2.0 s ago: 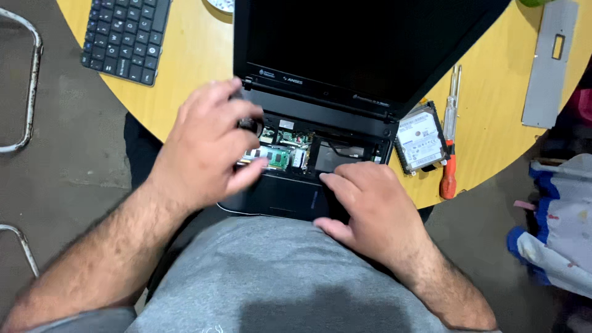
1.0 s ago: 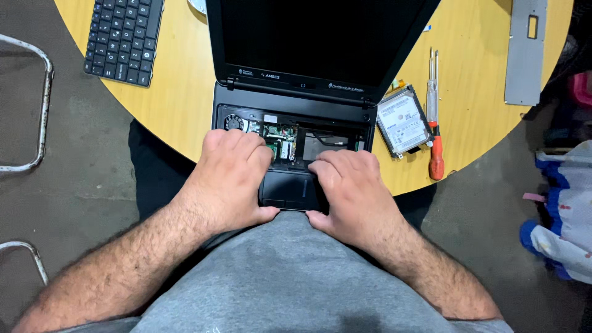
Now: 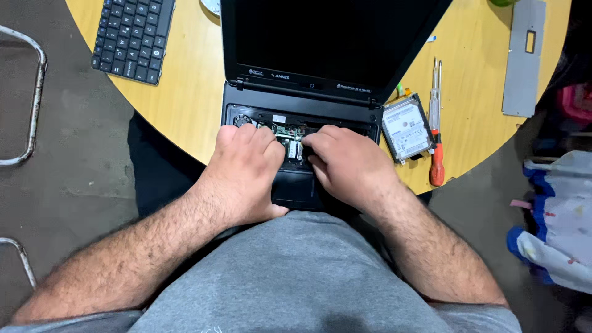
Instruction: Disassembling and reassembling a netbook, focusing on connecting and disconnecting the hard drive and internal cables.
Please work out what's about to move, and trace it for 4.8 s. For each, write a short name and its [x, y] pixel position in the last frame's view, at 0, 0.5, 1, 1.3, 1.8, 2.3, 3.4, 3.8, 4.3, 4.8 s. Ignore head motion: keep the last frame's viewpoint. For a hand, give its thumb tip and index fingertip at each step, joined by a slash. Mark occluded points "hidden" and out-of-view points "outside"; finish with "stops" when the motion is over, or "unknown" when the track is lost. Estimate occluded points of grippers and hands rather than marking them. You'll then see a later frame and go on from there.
right hand: [313, 160]/[308, 145] [310, 145]/[306, 139] [309, 153]/[305, 145] [307, 145]/[303, 142] [308, 152]/[308, 146] [309, 159]/[304, 146] [304, 146]/[305, 148] [307, 143]/[309, 147] [309, 154]/[306, 150] [305, 153]/[309, 147]

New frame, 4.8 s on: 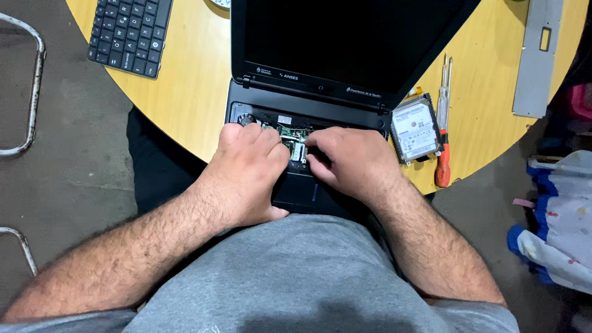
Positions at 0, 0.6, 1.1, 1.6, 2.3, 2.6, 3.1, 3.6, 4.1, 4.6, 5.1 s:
left hand: [282, 209]/[277, 159] [283, 209]/[278, 158] [282, 210]/[276, 159] [281, 210]/[276, 159] [281, 210]/[278, 159] [282, 208]/[277, 158] [280, 209]/[277, 159] [283, 208]/[285, 164] [282, 212]/[283, 166] [286, 197]/[290, 156] [287, 200]/[289, 158]
right hand: [308, 152]/[312, 146] [311, 159]/[307, 143] [309, 155]/[307, 143] [307, 155]/[308, 143] [305, 159]/[301, 147] [308, 151]/[301, 140] [314, 146]/[306, 144] [319, 143]/[309, 134] [314, 141]/[302, 139] [316, 148]/[295, 146] [310, 161]/[301, 150]

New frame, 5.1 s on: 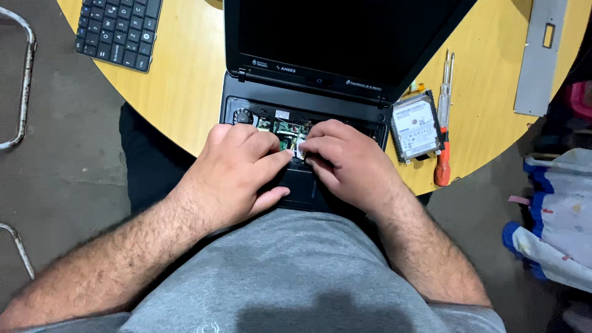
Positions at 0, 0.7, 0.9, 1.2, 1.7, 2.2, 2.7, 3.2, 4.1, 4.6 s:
left hand: [285, 198]/[287, 155] [280, 206]/[282, 159] [280, 207]/[283, 159] [281, 207]/[283, 158] [279, 210]/[283, 159] [279, 207]/[285, 157] [281, 211]/[289, 150] [287, 203]/[291, 152] [302, 160]/[291, 141] [312, 150]/[302, 135]
right hand: [309, 158]/[299, 147] [303, 157]/[297, 146] [304, 153]/[298, 144] [306, 156]/[308, 146] [307, 153]/[309, 147] [305, 156]/[306, 149] [304, 176]/[304, 155] [303, 181]/[302, 155] [322, 186]/[328, 177] [321, 185]/[323, 177]

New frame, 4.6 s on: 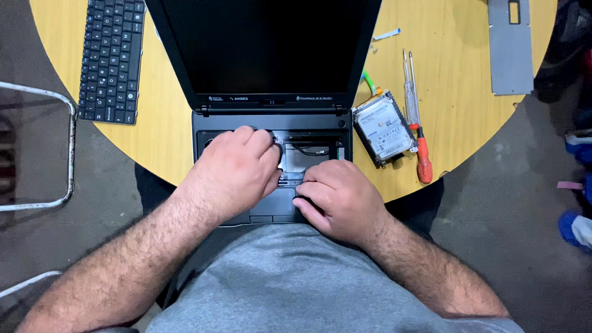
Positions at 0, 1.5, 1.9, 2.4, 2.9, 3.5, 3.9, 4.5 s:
hard drive in metal caddy: [384, 129] [384, 129] [384, 129] [381, 128] [385, 139] [297, 159] stops
small wireless card with white label: hidden [252, 165] [240, 161] [263, 161] hidden hidden hidden hidden
left hand: [282, 167]/[272, 153] [251, 161]/[246, 151] [244, 158]/[238, 150] [259, 171]/[265, 148] [256, 164]/[248, 158] [239, 155]/[235, 165] [239, 153]/[235, 164] [246, 162]/[236, 160]
right hand: [295, 198]/[298, 190] [286, 172]/[288, 161] [336, 169]/[344, 148] [364, 149]/[384, 120] [376, 165]/[389, 131] [307, 182]/[292, 153] [308, 184]/[294, 156] [311, 186]/[293, 155]

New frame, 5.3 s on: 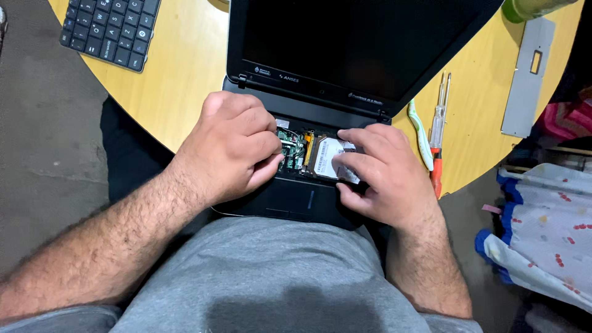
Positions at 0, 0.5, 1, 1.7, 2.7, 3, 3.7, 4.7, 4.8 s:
hard drive in metal caddy: [335, 158] [336, 159] [338, 159] [335, 159] [342, 159] [343, 159] [343, 159] [349, 165] [353, 160]
left hand: [281, 152]/[270, 149] [282, 155]/[272, 150] [281, 152]/[271, 151] [282, 149]/[270, 152] [282, 157]/[275, 150] [282, 158]/[275, 150] [310, 179]/[317, 135] [309, 161]/[319, 142] [312, 166]/[318, 135]
right hand: [336, 184]/[338, 158] [334, 185]/[339, 161] [338, 183]/[343, 161] [335, 185]/[338, 160] [362, 180]/[362, 157] [364, 190]/[364, 154] [335, 202]/[357, 139] [339, 190]/[355, 155] [352, 192]/[371, 150]

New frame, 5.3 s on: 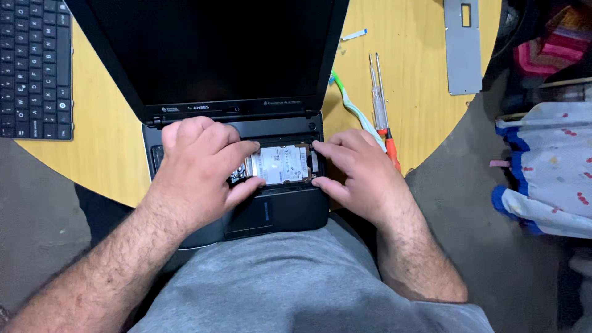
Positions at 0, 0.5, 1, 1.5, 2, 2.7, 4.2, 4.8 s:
hard drive in metal caddy: [282, 165] [280, 164] [281, 165] [275, 165] [249, 169] [248, 172] hidden hidden
small wireless card with white label: hidden [224, 165] [212, 172] [213, 177] [211, 181] [203, 180] stops
left hand: [258, 186]/[254, 146] [233, 189]/[234, 143] [216, 180]/[212, 169] [211, 171]/[205, 165] [209, 187]/[208, 185] [201, 185]/[196, 185] [197, 180]/[187, 186] [197, 177]/[189, 188]
right hand: [315, 183]/[316, 144] [314, 177]/[314, 144] [305, 181]/[303, 144] [281, 195]/[276, 168] [248, 175]/[238, 152] [241, 158]/[241, 154] [237, 154]/[240, 155] [237, 162]/[230, 154]

